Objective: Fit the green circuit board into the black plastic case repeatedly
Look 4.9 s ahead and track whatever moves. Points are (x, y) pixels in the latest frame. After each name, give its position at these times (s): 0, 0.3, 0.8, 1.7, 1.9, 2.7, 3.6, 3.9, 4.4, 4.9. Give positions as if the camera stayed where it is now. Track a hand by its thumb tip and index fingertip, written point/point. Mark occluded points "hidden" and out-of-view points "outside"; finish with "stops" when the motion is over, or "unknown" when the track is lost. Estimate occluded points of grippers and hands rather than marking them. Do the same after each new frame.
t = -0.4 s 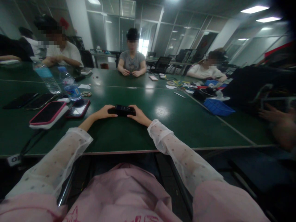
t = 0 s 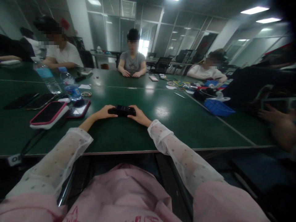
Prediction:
black plastic case: (125, 110) (125, 111) (126, 111) (127, 110) (127, 109) (140, 99) (139, 104) (139, 104) (139, 103) (130, 102)
right hand: (129, 116)/(129, 107) (129, 116)/(129, 107) (129, 116)/(129, 107) (129, 115)/(130, 106) (129, 115)/(130, 106) (140, 104)/(145, 98) (140, 109)/(144, 101) (141, 109)/(144, 101) (141, 107)/(144, 100) (132, 108)/(135, 99)

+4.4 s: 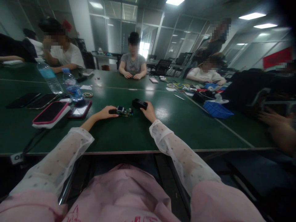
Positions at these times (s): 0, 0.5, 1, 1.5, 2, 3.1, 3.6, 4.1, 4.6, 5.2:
black plastic case: (140, 104) (131, 103) (127, 107) (126, 112) (126, 112) (126, 111) (126, 112) (127, 110) (135, 102) (138, 106)
right hand: (141, 108)/(144, 102) (133, 109)/(136, 101) (130, 113)/(132, 103) (129, 117)/(129, 108) (129, 117)/(129, 108) (129, 118)/(129, 108) (129, 117)/(130, 108) (130, 116)/(131, 107) (136, 107)/(140, 101) (140, 110)/(142, 103)

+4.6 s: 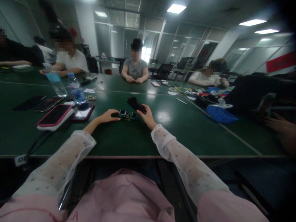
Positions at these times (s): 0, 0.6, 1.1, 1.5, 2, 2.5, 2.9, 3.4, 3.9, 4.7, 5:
black plastic case: (137, 105) (140, 109) (140, 109) (140, 109) (140, 109) (140, 109) (137, 104) (129, 111) (128, 114) stops
right hand: (138, 111)/(142, 104) (142, 113)/(145, 106) (142, 113)/(145, 106) (142, 113)/(145, 105) (142, 113)/(144, 106) (142, 113)/(144, 106) (139, 110)/(143, 103) (132, 116)/(133, 107) (131, 120)/(131, 111) stops

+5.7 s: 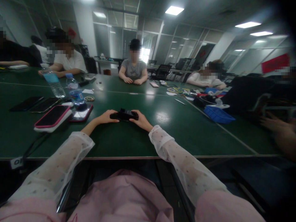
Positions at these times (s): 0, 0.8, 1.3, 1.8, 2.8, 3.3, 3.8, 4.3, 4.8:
black plastic case: (128, 115) (140, 106) (140, 108) (140, 109) (128, 111) (127, 114) (126, 116) (127, 116) (132, 109)
right hand: (130, 120)/(131, 112) (141, 111)/(145, 105) (141, 113)/(144, 107) (141, 113)/(144, 108) (130, 117)/(133, 108) (130, 120)/(131, 111) (129, 122)/(130, 113) (130, 120)/(130, 112) (134, 113)/(136, 106)

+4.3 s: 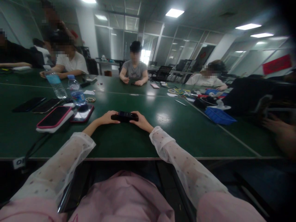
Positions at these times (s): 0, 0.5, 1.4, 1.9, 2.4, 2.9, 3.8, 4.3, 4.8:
black plastic case: (128, 117) (133, 110) (141, 110) (139, 107) (129, 113) (129, 114) (128, 115) (126, 117) (126, 117)
right hand: (131, 121)/(131, 113) (134, 114)/(137, 107) (142, 115)/(145, 108) (139, 112)/(143, 106) (131, 118)/(133, 109) (131, 119)/(132, 110) (131, 121)/(132, 112) (130, 123)/(129, 113) (130, 123)/(130, 113)

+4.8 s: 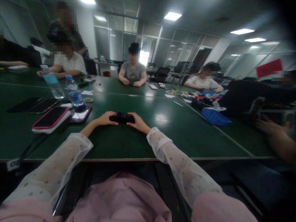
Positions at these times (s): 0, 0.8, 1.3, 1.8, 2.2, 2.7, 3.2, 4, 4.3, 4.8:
black plastic case: (124, 118) (125, 118) (126, 117) (138, 106) (139, 111) (139, 111) (139, 111) (127, 113) (126, 115) (125, 117)
right hand: (128, 124)/(128, 114) (128, 123)/(128, 114) (128, 122)/(129, 113) (138, 112)/(143, 105) (140, 116)/(143, 109) (140, 115)/(144, 108) (140, 115)/(144, 109) (130, 118)/(131, 110) (129, 120)/(130, 111) (128, 123)/(128, 114)

